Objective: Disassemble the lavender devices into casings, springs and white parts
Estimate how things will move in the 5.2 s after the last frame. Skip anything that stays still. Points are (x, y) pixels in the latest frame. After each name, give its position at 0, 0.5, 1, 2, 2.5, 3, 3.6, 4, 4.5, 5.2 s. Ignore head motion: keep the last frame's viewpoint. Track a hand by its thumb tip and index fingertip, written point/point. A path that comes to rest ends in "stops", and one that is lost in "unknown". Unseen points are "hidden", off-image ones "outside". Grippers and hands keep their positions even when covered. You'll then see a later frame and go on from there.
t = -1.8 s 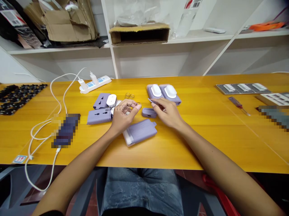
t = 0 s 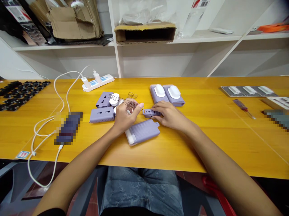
metal coil spring: (126, 104) (127, 104) (127, 105) (128, 105) (128, 105) (128, 105) (129, 105) (129, 106) (133, 107) (161, 122)
small lavender oval insert: (151, 113) (153, 112) (155, 114) (155, 112) (156, 114) (158, 114) (158, 114) (153, 114) (151, 114) (151, 114)
left hand: (143, 104)/(137, 106) (143, 104)/(138, 105) (143, 105)/(138, 106) (144, 106)/(139, 108) (144, 106)/(138, 108) (143, 105)/(138, 108) (145, 107)/(139, 108) (147, 110)/(142, 110) (149, 112)/(144, 111) (145, 114)/(147, 109)
right hand: (152, 116)/(149, 113) (152, 111)/(152, 114) (156, 105)/(155, 108) (154, 106)/(155, 110) (155, 104)/(158, 109) (157, 103)/(164, 108) (160, 103)/(163, 109) (155, 110)/(151, 108) (154, 109)/(153, 108) (148, 120)/(147, 109)

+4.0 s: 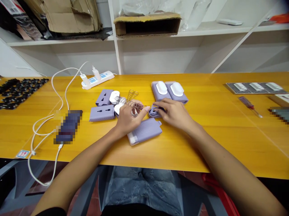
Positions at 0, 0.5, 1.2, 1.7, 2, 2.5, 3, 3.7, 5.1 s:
metal coil spring: (130, 104) (133, 106) (161, 121) (146, 106) (156, 99) (153, 101) (139, 99) stops
left hand: (149, 108)/(143, 108) (151, 110)/(145, 109) (147, 112)/(148, 107) (141, 103)/(138, 91) (140, 109)/(139, 101) (139, 113)/(136, 110) (140, 112)/(136, 111) (163, 140)/(155, 125) (140, 102)/(137, 104)
right hand: (157, 108)/(152, 105) (156, 107)/(154, 105) (150, 119)/(149, 108) (153, 112)/(149, 106) (158, 104)/(155, 103) (149, 105)/(147, 98) (145, 107)/(142, 103) (160, 105)/(157, 106) (143, 142)/(138, 122)

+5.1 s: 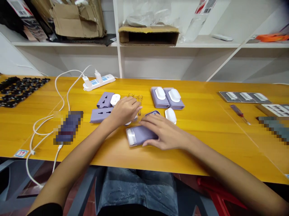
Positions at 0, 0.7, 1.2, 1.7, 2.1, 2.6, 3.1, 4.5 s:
lavender hollow casing: (144, 135) (160, 122) (156, 120) (153, 127) (153, 127) (154, 128) (154, 130) (154, 125)
clear plastic cap: (131, 137) (162, 106) (166, 109) (161, 120) (162, 122) (164, 125) (171, 119) (171, 139)
left hand: (140, 106)/(137, 108) (152, 129)/(149, 102) (153, 132)/(159, 108) (159, 140)/(155, 113) (156, 139)/(155, 116) (155, 140)/(155, 117) (156, 143)/(157, 119) (159, 138)/(155, 113)
right hand: (142, 145)/(138, 125) (170, 123)/(161, 108) (167, 112)/(159, 104) (155, 119)/(157, 120) (156, 118)/(154, 121) (159, 121)/(157, 122) (164, 114)/(165, 117) (156, 124)/(164, 126)

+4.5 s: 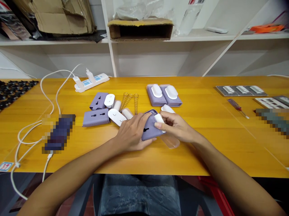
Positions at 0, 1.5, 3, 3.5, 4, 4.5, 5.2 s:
lavender hollow casing: (150, 128) (145, 129) (139, 119) stops
clear plastic cap: (171, 140) (171, 140) (171, 140) (171, 140) (171, 133) (154, 125) (154, 126)
white cylindrical roller: (160, 122) (160, 123) (158, 123) (153, 128) stops
left hand: (157, 139)/(152, 113) (153, 137)/(149, 121) (144, 121)/(138, 112) (145, 122)/(139, 113) stops
right hand: (153, 125)/(162, 127) (160, 126)/(154, 127) (156, 120)/(155, 117) (154, 129)/(160, 125) (163, 133)/(167, 126) (149, 132)/(152, 122) (150, 131)/(149, 122)

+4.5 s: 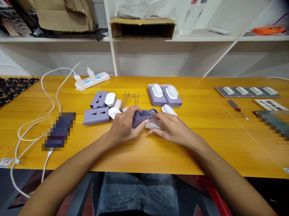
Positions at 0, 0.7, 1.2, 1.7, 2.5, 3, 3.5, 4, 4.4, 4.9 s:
lavender hollow casing: (140, 118) (141, 118) (145, 119) (148, 123) (137, 112) (130, 107) (128, 107) (130, 105) (152, 118) (177, 95)
small lavender oval insert: (153, 112) (153, 112) (153, 112) (152, 113) (150, 115) (146, 108) (145, 119) (136, 131) stops
clear plastic cap: (154, 124) (154, 125) (155, 127) (155, 131) (152, 129) (152, 129) (152, 129) (152, 129) (152, 129) (155, 129)
left hand: (146, 121)/(140, 112) (146, 121)/(141, 113) (150, 128)/(143, 119) (151, 133)/(135, 135) (145, 116)/(132, 110) (138, 109)/(123, 103) (136, 108)/(120, 105) (141, 115)/(119, 113) (155, 132)/(150, 120) (151, 133)/(156, 127)
right hand: (149, 131)/(152, 121) (150, 130)/(149, 121) (150, 129)/(151, 125) (150, 133)/(147, 127) (155, 117)/(151, 117) (154, 115)/(151, 113) (151, 119)/(148, 117) (146, 129)/(143, 116) (158, 118)/(156, 107) (168, 103)/(177, 97)

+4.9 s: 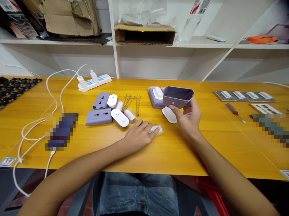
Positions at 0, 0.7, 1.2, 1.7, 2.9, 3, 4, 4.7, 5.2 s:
lavender hollow casing: (177, 98) (177, 97) (174, 97) (174, 96) (166, 106) (169, 104) (178, 104) (179, 102) (180, 101)
metal coil spring: (138, 105) (138, 105) (139, 97) (148, 106) stops
clear plastic cap: (156, 130) (150, 110) hidden hidden hidden hidden (147, 121) stops
white cylindrical roller: (156, 130) (150, 110) hidden hidden hidden hidden (147, 120) stops
white oval lid: (169, 115) (169, 115) (169, 115) (169, 115) (159, 125) (160, 124) (173, 147) (149, 122) (145, 125)
left hand: (152, 134)/(157, 128) (149, 115)/(149, 114) (143, 109)/(143, 111) (157, 125)/(153, 123) (164, 133)/(157, 119) (164, 134)/(160, 120) (171, 151)/(179, 150) (157, 119)/(153, 121) (146, 129)/(144, 137)
right hand: (170, 105)/(178, 99) (171, 104)/(178, 98) (170, 104)/(178, 98) (170, 104)/(178, 98) (169, 103)/(167, 107) (171, 102)/(169, 106) (179, 101)/(179, 104) (182, 99)/(181, 103) (182, 99)/(182, 103)

